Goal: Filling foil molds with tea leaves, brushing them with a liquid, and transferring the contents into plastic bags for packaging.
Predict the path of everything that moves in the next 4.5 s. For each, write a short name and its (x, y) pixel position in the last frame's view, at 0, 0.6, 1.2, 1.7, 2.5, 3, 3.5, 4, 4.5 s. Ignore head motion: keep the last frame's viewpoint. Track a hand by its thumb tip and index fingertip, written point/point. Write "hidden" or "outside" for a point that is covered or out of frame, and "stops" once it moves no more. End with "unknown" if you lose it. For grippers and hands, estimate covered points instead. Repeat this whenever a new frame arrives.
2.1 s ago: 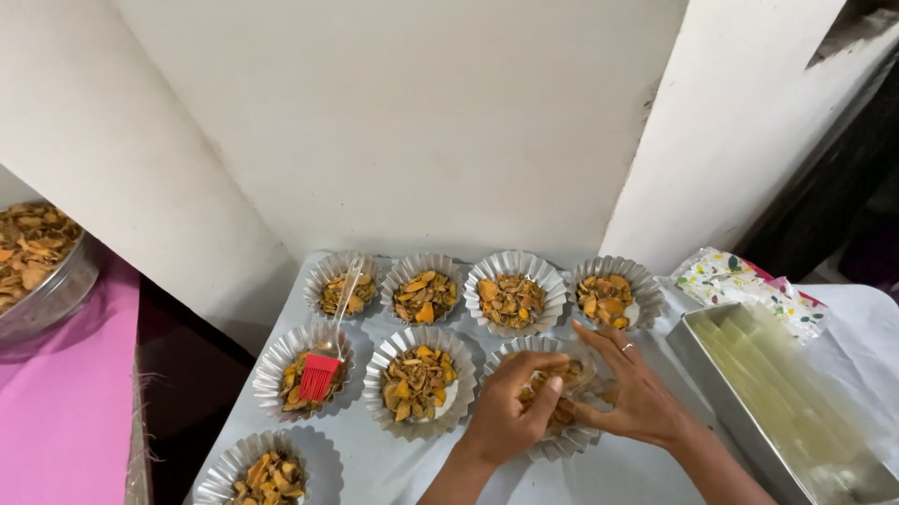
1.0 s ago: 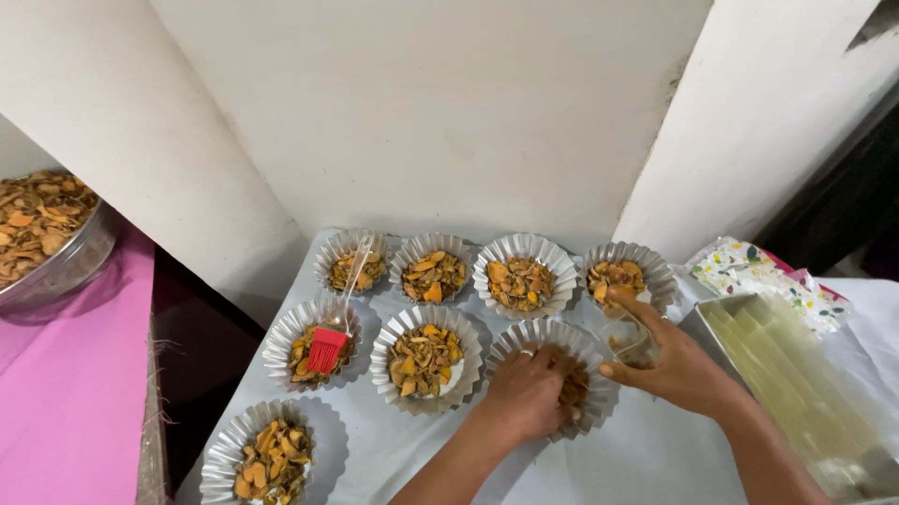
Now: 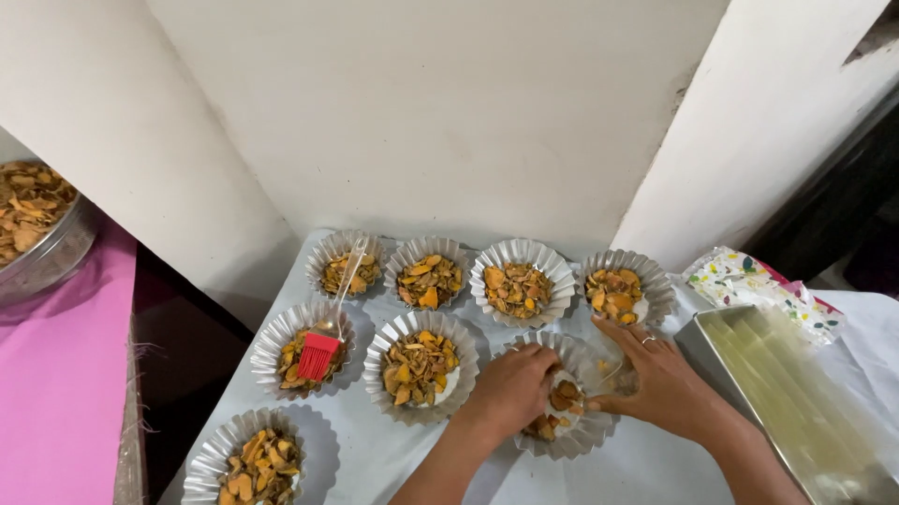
small clear plastic bag: (608, 373) (598, 376) (600, 367) (621, 360) (607, 368) (602, 364) (604, 369) (608, 367) (614, 365)
portion of dried orange-brown tea pieces: (556, 404) (567, 358) (582, 373) (572, 400) (549, 349) (593, 356) (604, 369) (617, 377) (622, 373)
left hand: (545, 382)/(555, 366) (595, 356)/(577, 358) (597, 367)/(591, 347) (560, 425)/(570, 380) (569, 364)/(565, 368) (593, 345)/(590, 350) (616, 397)/(604, 381) (600, 374)/(587, 360) (619, 386)/(613, 373)
right hand: (583, 403)/(590, 315) (567, 411)/(580, 316) (579, 399)/(590, 307) (593, 392)/(607, 299) (579, 405)/(593, 311) (568, 404)/(589, 312) (584, 401)/(583, 329) (591, 407)/(599, 318) (591, 416)/(604, 314)

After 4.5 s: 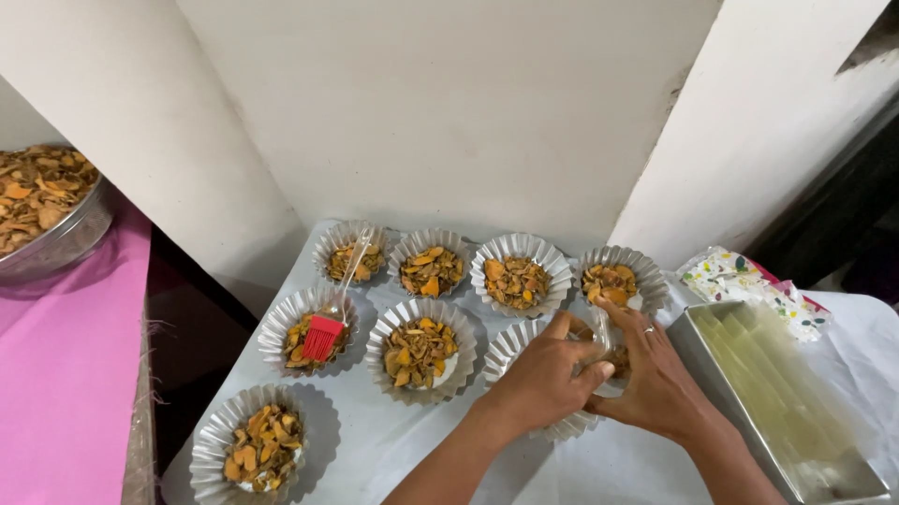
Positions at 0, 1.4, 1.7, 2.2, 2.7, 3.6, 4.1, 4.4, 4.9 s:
small clear plastic bag: (607, 353) (606, 372) (599, 370) (608, 369) (606, 357) (623, 357) (598, 372) (598, 372) (603, 364)
portion of dried orange-brown tea pieces: (614, 361) (545, 387) (571, 350) (591, 350) (596, 348) (612, 349) (588, 366) (587, 364) (590, 353)
left hand: (609, 369)/(606, 360) (541, 400)/(551, 363) (581, 357)/(580, 344) (572, 362)/(599, 349) (565, 343)/(572, 334) (536, 422)/(548, 395) (532, 409)/(541, 403) (550, 368)/(543, 369) (571, 350)/(581, 343)
right hand: (584, 403)/(599, 307) (590, 398)/(591, 325) (578, 401)/(587, 328) (587, 394)/(595, 327) (593, 387)/(609, 311) (603, 383)/(615, 305) (585, 401)/(586, 322) (583, 399)/(585, 322) (586, 391)/(597, 311)

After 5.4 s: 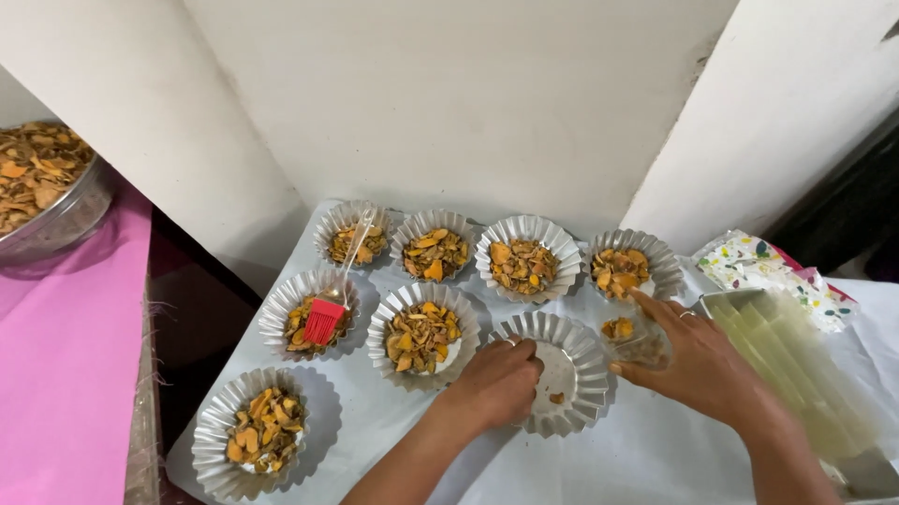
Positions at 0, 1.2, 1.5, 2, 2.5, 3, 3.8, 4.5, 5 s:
small clear plastic bag: (634, 339) (611, 354) (607, 357) (606, 357) (610, 356) (609, 356) (609, 357) (612, 363) (612, 374)
portion of dried orange-brown tea pieces: (621, 331) (600, 348) (595, 350) (595, 350) (599, 350) (598, 349) (596, 351) (615, 370) (614, 378)
left hand: (520, 396)/(535, 384) (546, 406)/(556, 382) (569, 352)/(566, 356) (547, 421)/(559, 385) (532, 398)/(551, 384) (542, 394)/(546, 383) (529, 404)/(538, 394) (592, 363)/(590, 344) (579, 377)/(588, 361)
right hand: (612, 367)/(628, 289) (599, 385)/(601, 304) (595, 387)/(597, 307) (596, 387)/(598, 305) (598, 387)/(599, 305) (598, 389)/(600, 306) (597, 389)/(600, 306) (596, 394)/(596, 313) (623, 344)/(606, 334)

